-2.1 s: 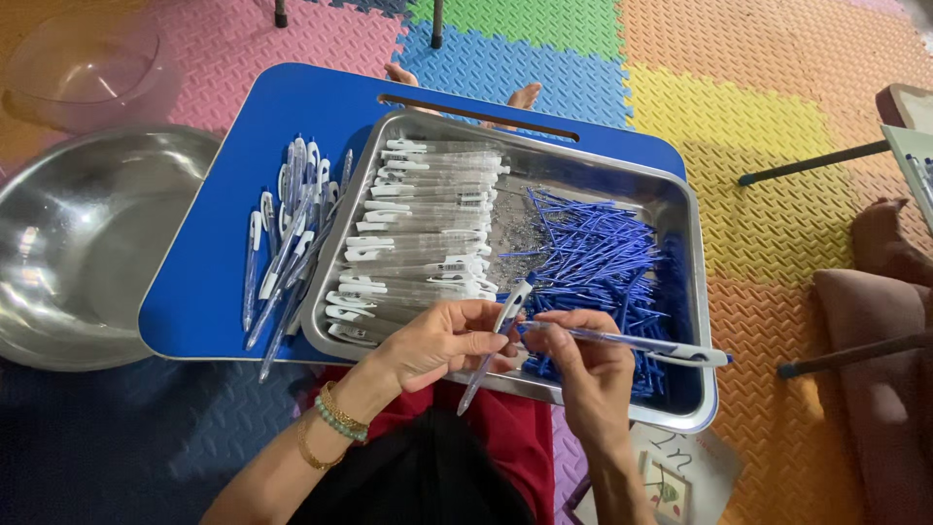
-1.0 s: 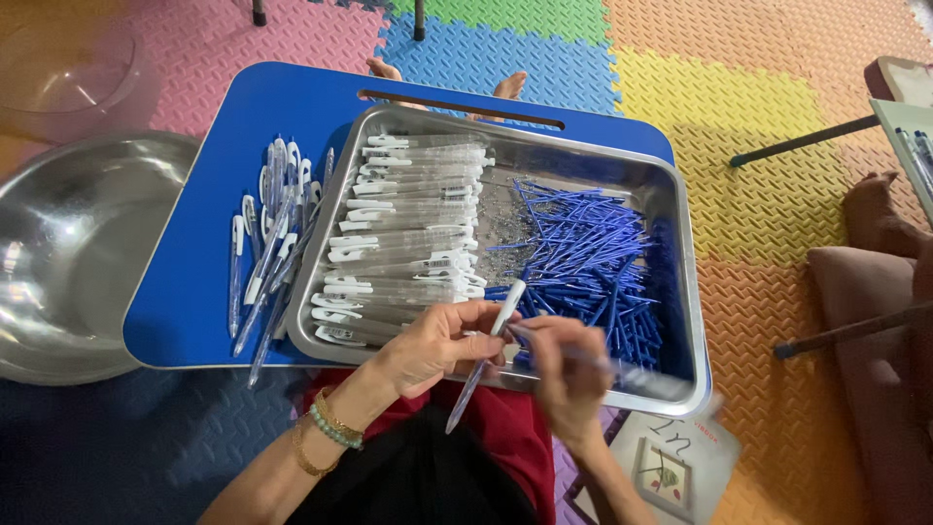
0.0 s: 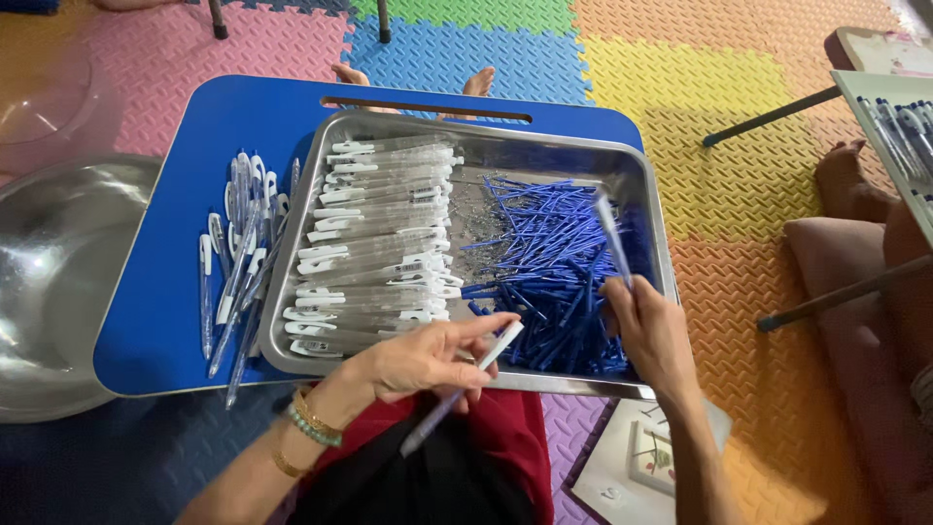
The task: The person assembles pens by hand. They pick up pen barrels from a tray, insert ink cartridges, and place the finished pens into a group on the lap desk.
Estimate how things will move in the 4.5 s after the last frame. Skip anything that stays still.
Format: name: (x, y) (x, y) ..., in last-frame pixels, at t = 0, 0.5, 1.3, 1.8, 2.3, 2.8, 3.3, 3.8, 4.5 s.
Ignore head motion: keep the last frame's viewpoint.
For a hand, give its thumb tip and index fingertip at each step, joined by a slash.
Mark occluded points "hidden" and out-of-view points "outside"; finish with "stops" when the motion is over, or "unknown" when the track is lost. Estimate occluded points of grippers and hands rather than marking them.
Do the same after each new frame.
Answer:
clear pen with white clip and blue button: (618, 255) (555, 242) (616, 216) (599, 222) (647, 206) (640, 228) (611, 238) (585, 248) (570, 266)
clear pen with white clip: (462, 388) (451, 331) (435, 244) (476, 247) (456, 233) (411, 169) (349, 235) (346, 284) hidden
left hand: (487, 384)/(512, 318) (518, 308)/(518, 275) (441, 256)/(460, 236) (506, 261)/(506, 246) (478, 253)/(476, 236) (443, 188)/(432, 190) (349, 218)/(325, 207) (335, 256)/(299, 230) (346, 310)/(332, 289)
right hand: (607, 283)/(602, 300) (553, 255)/(524, 259) (599, 238)/(596, 238) (585, 253)/(581, 251) (637, 233)/(628, 231) (629, 248)/(604, 252) (608, 265)/(588, 275) (583, 278)/(567, 285) (565, 293)/(551, 303)

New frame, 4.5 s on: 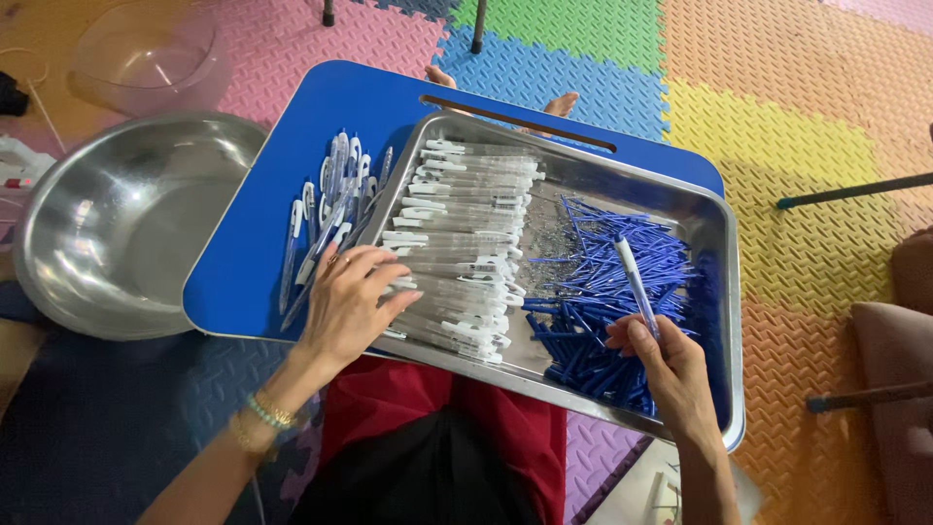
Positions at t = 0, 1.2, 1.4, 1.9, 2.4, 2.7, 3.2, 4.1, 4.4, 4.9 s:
clear pen with white clip and blue button: (641, 299) (697, 354) (658, 349) (655, 354) (650, 369) (594, 431) (640, 288) (717, 291) (717, 311) (627, 294)
clear pen with white clip: (289, 257) (472, 314) (518, 338) (528, 342) (525, 351) (527, 352) (529, 380) (503, 387) (507, 371) (521, 324)
left hand: (413, 296)/(404, 274) (477, 308)/(493, 291) (525, 334)/(537, 310) (537, 345)/(557, 322) (544, 349)/(551, 317) (551, 344)/(557, 318) (549, 384)/(578, 332) (532, 376)/(561, 320) (543, 359)/(564, 320) (576, 332)/(582, 300)
right hand: (632, 324)/(613, 331) (610, 349)/(613, 344) (577, 338)/(576, 329) (570, 334)/(576, 324) (558, 331)/(564, 330) (542, 347)/(544, 347) (596, 308)/(577, 311) (693, 307)/(678, 319) (682, 322)/(687, 307) (607, 298)/(594, 307)

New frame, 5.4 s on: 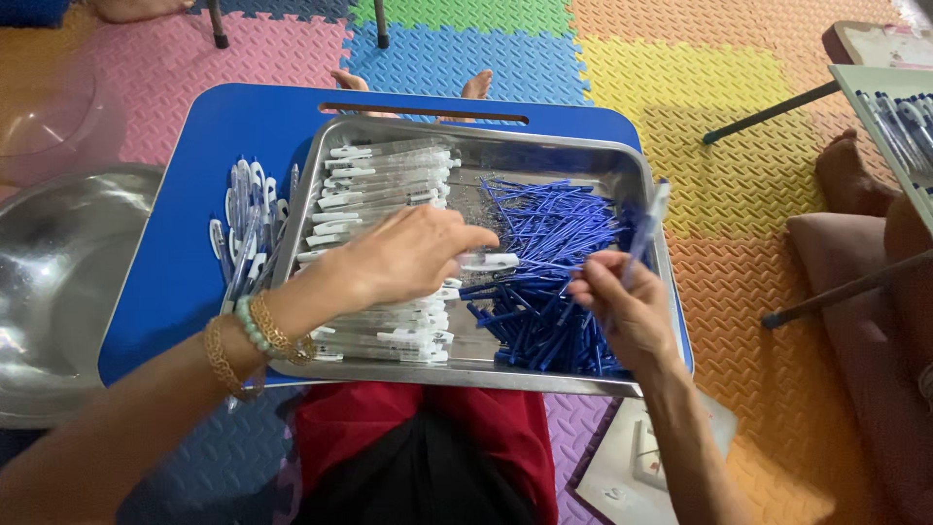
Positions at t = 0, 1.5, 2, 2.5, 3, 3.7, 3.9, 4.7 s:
clear pen with white clip and blue button: (639, 248) (549, 243) (571, 233) (564, 231) (506, 207) (504, 216) (499, 220) (391, 243)
clear pen with white clip: (452, 264) (443, 196) (385, 225) (333, 198) (338, 231) hidden hidden hidden
clear pen with white clip: (239, 273) (239, 273) hidden hidden hidden hidden hidden (154, 207)
left hand: (454, 259)/(488, 248) (494, 248)/(493, 254) (387, 239)/(404, 220) (346, 192)/(299, 151) (335, 235)/(294, 211) (246, 243)/(227, 219) (246, 248)/(233, 233) (178, 199)/(174, 182)
right hand: (591, 265)/(591, 257) (533, 256)/(512, 256) (544, 255)/(533, 259) (538, 260)/(527, 251) (493, 233)/(484, 221) (490, 244)/(476, 240) (486, 250)/(475, 242) (398, 260)/(394, 239)

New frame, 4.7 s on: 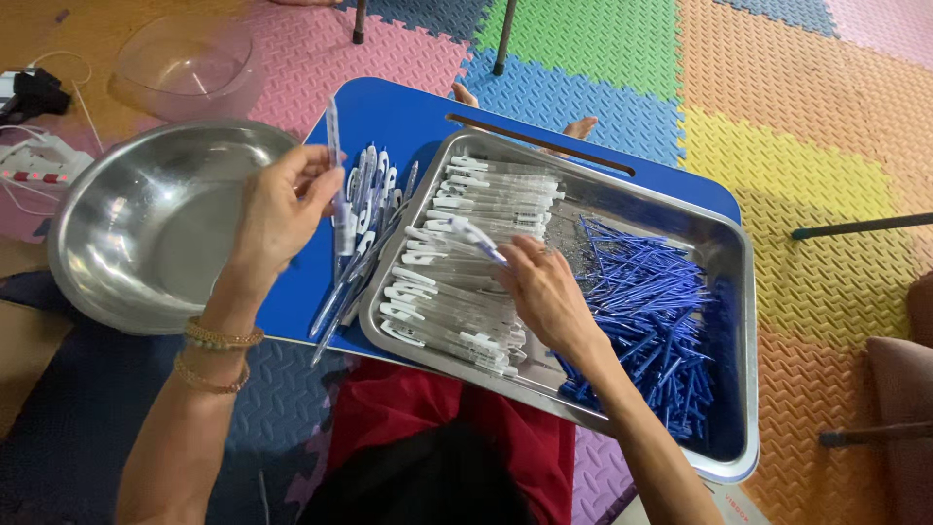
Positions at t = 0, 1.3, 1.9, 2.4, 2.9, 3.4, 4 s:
clear pen with white clip and blue button: (496, 255) (592, 353) (702, 378) (685, 379) (685, 382) (646, 432) (682, 321)
clear pen with white clip: (338, 175) (563, 312) (562, 360) (559, 363) (554, 361) (550, 368) (539, 382)
left hand: (345, 172)/(343, 156) (574, 330)/(588, 314) (567, 354)/(589, 335) (569, 359)/(584, 334) (580, 371)/(585, 329) (577, 363)/(579, 328) (569, 382)/(587, 342)
right hand: (499, 273)/(498, 252) (573, 368)/(582, 356) (613, 353)/(626, 348) (600, 353)/(614, 349) (596, 350)/(605, 348) (577, 364)/(578, 367) (640, 320)/(615, 304)

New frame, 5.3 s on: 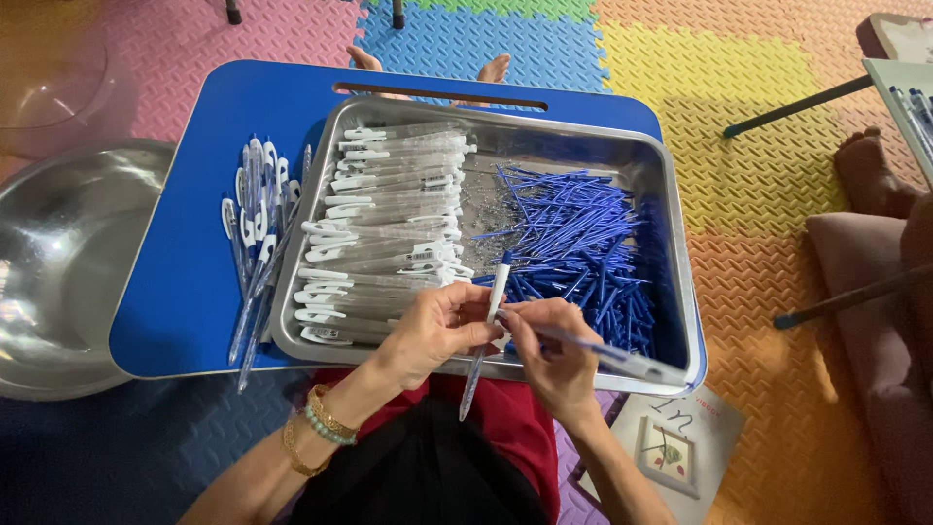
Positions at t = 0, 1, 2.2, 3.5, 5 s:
clear pen with white clip and blue button: (595, 349) (651, 207) (642, 172) (640, 183) (462, 185)
clear pen with white clip: (484, 338) (478, 385) (470, 361) (573, 219) hidden
left hand: (505, 331)/(504, 297) (499, 385)/(529, 308) (486, 347)/(495, 274) (349, 224)/(355, 191) (265, 244)/(252, 220)
right hand: (505, 315)/(514, 317) (621, 232)/(595, 252) (631, 190)/(634, 185) (607, 189)/(591, 200) (437, 212)/(444, 196)

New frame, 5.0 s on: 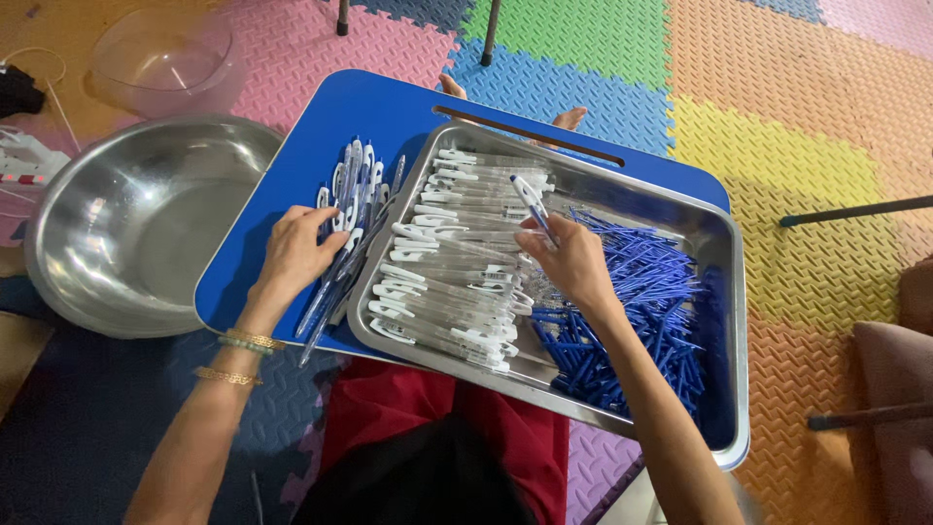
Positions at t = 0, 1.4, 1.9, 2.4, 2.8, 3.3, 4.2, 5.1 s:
clear pen with white clip and blue button: (541, 219) (598, 250) (733, 301) (702, 353) (675, 338) (672, 341) (674, 344) (651, 283)
clear pen with white clip: hidden (333, 235) (322, 234) (472, 272) (526, 325) (536, 330) (542, 344) (537, 376)
left hand: (343, 235)/(336, 211) (345, 210)/(321, 197) (349, 233)/(336, 216) (478, 280)/(493, 266) (533, 329)/(553, 306) (546, 332)/(563, 303) (559, 338)/(569, 313) (557, 364)/(586, 331)
right hand: (513, 239)/(521, 226) (573, 278)/(579, 274) (702, 305)/(653, 329) (633, 346)/(648, 340) (592, 317)/(597, 312) (588, 316)/(596, 314) (590, 312)/(592, 314) (611, 305)/(593, 295)

